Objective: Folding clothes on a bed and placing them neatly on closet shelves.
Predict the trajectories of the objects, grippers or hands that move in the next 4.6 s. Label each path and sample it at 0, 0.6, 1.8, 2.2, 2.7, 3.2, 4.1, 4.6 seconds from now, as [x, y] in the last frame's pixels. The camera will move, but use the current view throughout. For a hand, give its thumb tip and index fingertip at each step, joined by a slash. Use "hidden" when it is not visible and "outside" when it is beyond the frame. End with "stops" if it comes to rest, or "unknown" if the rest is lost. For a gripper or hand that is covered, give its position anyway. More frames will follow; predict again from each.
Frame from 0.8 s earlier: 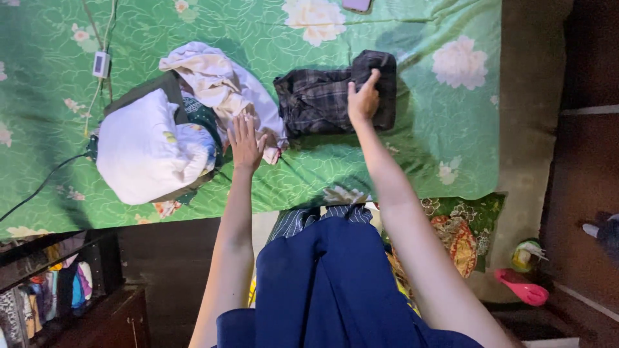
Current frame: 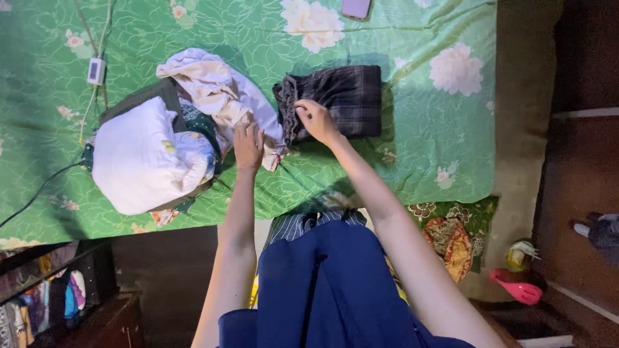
dark plaid folded pants: [331, 102] [322, 106] [322, 115] [324, 116] [326, 94] [312, 95] [313, 100] [313, 102]
left hand: [264, 130]/[257, 122] [269, 100]/[268, 101] [283, 106]/[269, 113] [286, 109]/[275, 115] [299, 42]/[282, 31] [306, 121]/[301, 139] [319, 130]/[313, 110] [296, 104]/[279, 87]
right hand: [297, 108]/[293, 103] [363, 98]/[372, 96] [360, 91]/[375, 96] [357, 93]/[368, 97] [366, 123]/[359, 133] [347, 108]/[354, 114] [327, 133]/[322, 108] [327, 96]/[336, 70]

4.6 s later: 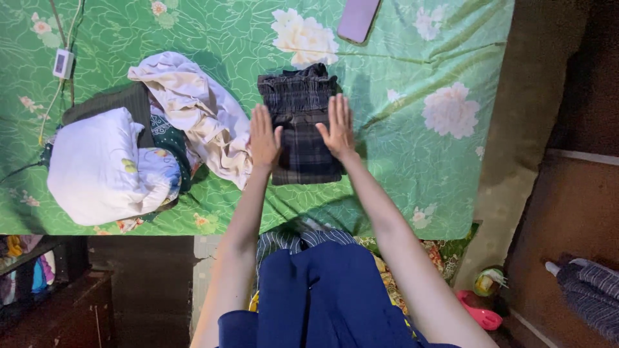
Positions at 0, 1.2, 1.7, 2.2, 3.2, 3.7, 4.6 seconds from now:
dark plaid folded pants: [301, 126] [302, 129] [302, 128] [300, 131] [290, 179] [236, 236] [125, 316]
left hand: [282, 125]/[266, 106] [276, 116]/[265, 97] [281, 124]/[266, 136] [284, 125]/[273, 132] [263, 177]/[261, 172] [204, 251]/[209, 237] outside/[113, 338]
right hand: [316, 120]/[329, 96] [326, 110]/[341, 89] [327, 109]/[338, 121] [322, 121]/[334, 125] [295, 165]/[304, 153] [237, 219]/[246, 200] [109, 299]/[116, 281]

